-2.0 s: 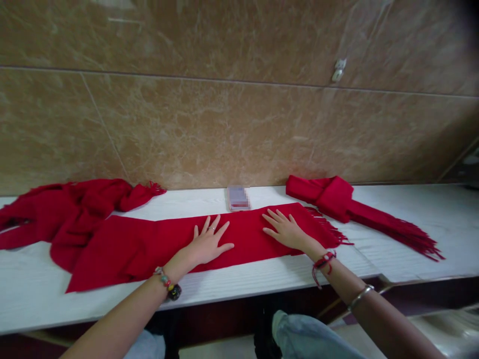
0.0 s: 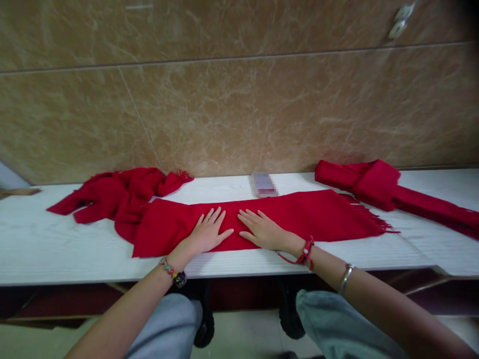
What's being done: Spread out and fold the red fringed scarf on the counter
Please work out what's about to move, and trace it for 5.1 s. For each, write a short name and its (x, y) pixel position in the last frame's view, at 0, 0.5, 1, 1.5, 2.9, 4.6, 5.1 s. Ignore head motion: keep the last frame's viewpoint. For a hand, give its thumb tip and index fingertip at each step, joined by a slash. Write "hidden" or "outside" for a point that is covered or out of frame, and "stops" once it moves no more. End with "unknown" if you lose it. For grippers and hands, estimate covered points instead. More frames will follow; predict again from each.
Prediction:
red fringed scarf: (236, 223) (223, 227) (247, 221) (243, 222) (245, 223) (243, 222) (241, 225)
left hand: (232, 230)/(224, 212) (199, 218)/(195, 203) (140, 225)/(147, 210) (57, 207)/(65, 204) (164, 252)/(190, 233) (156, 238)/(164, 235) (156, 249)/(158, 252)
right hand: (239, 235)/(236, 216) (236, 235)/(234, 215) (211, 242)/(211, 222) (212, 242)/(212, 222) (225, 236)/(218, 221) (210, 236)/(210, 240) (200, 251)/(199, 254)

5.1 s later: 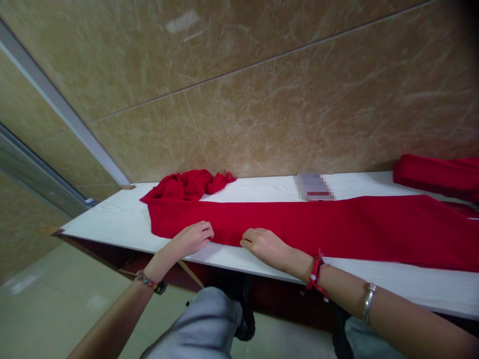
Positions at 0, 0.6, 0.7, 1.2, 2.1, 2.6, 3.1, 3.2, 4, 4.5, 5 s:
red fringed scarf: (288, 226) (285, 224) (285, 227) (281, 228) (277, 229) (282, 229) (277, 225) (274, 225) (282, 224) (282, 221) (282, 218)
left hand: (209, 237)/(211, 240) (205, 249)/(215, 242) (205, 249)/(215, 243) (207, 247)/(214, 247) (214, 243)/(221, 237) (231, 240)/(232, 240) (235, 235)/(237, 224) (244, 233)/(241, 221) (267, 230)/(259, 213) (274, 201)/(276, 199) (276, 201)/(278, 200)
right hand: (247, 245)/(245, 248) (236, 225)/(234, 225) (230, 218)/(228, 215) (223, 206)/(225, 205) (222, 223)/(216, 214) (243, 215)/(237, 205) (279, 208)/(275, 198) (279, 216)/(273, 202) (337, 234)/(332, 216) (286, 247)/(283, 249) (284, 244)/(286, 247)

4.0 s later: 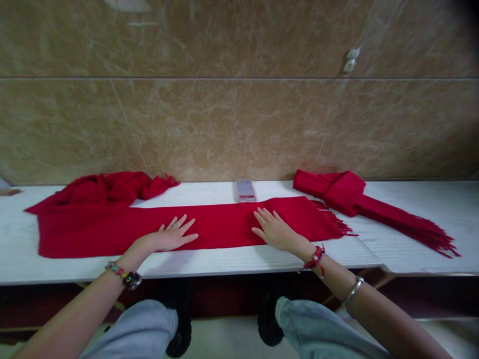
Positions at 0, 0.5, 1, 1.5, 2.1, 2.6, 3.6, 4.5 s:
red fringed scarf: (213, 226) (215, 224) (214, 222) (214, 218) (269, 194) (268, 214) (244, 212) (241, 218)
left hand: (198, 234)/(195, 219) (211, 207)/(214, 204) (213, 206)/(216, 206) (216, 201)/(218, 199) (285, 166)/(287, 162) (304, 187)/(307, 187) (266, 228)/(274, 225) (287, 228)/(286, 220)
right hand: (252, 230)/(251, 217) (211, 247)/(210, 249) (210, 244)/(211, 248) (208, 240)/(209, 243) (312, 209)/(299, 202) (344, 222)/(329, 215) (343, 222)/(330, 219) (334, 209)/(326, 207)

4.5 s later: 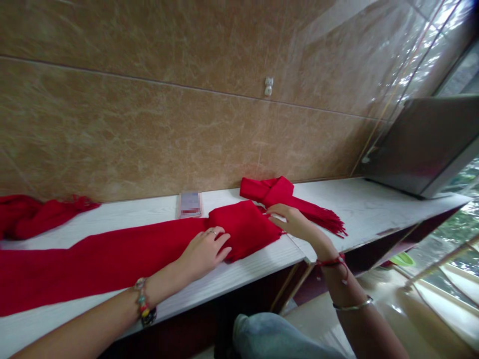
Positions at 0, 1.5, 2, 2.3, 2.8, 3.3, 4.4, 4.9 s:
red fringed scarf: (176, 244) (150, 258) (145, 260) (138, 262) (147, 259) (142, 262) stops
left hand: (228, 245)/(228, 235) (88, 247)/(89, 240) (7, 271)/(21, 272) outside (17, 272)/(38, 270) (13, 288)/(38, 285) (43, 242)/(57, 238) (97, 262)/(113, 261)
right hand: (267, 217)/(262, 215) (151, 261)/(155, 238) (147, 266)/(149, 248) (149, 265)/(150, 248) (150, 266)/(150, 249) (152, 266)/(151, 250) (147, 270)/(144, 252) (158, 250)/(153, 235)

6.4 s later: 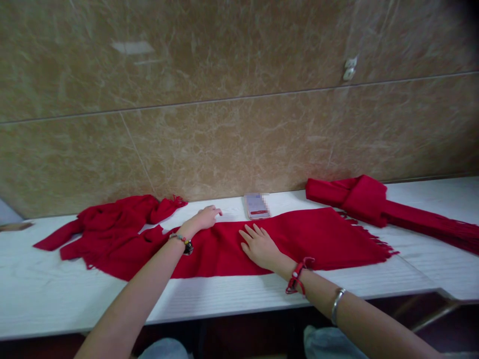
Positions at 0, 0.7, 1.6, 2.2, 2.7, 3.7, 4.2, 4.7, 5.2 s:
left hand: (215, 220)/(222, 218) (214, 281)/(224, 257) (213, 253)/(223, 249) (213, 250)/(222, 247) (220, 250)/(222, 247) (221, 254)/(225, 254) (227, 244)/(232, 251) (226, 233)/(227, 235) (223, 241)/(228, 228)
right hand: (242, 244)/(240, 231) (241, 275)/(230, 259) (250, 256)/(236, 244) (259, 254)/(249, 247) (260, 248)/(255, 246) (245, 259)/(242, 252) (244, 270)/(244, 273) (245, 270)/(244, 273) (247, 268)/(239, 270)

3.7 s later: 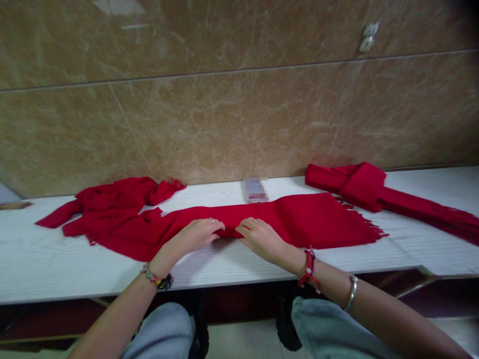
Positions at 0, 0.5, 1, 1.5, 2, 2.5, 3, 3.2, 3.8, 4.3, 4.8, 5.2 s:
red fringed scarf: (234, 219) (233, 226) (235, 224) (234, 224) (234, 225) (238, 225) (236, 226) (231, 227) (230, 229) (231, 228) (233, 229) (227, 229)
left hand: (219, 234)/(223, 234) (225, 225)/(229, 231) (224, 215)/(225, 217) (221, 222)/(226, 211) (236, 223)/(245, 220) (238, 231)/(242, 217) (235, 240)/(221, 214) (234, 242)/(220, 215) (232, 244)/(220, 216) (233, 245)/(220, 216) (224, 244)/(215, 217) (211, 253)/(216, 238)
right hand: (242, 238)/(239, 232) (241, 248)/(241, 251) (241, 248)/(240, 251) (243, 246)/(236, 248) (243, 246)/(235, 243) (245, 247)/(238, 234) (256, 229)/(260, 214) (241, 234)/(235, 218) (238, 236)/(235, 219) (245, 233)/(241, 218) (259, 234)/(252, 224) (235, 242)/(230, 226)

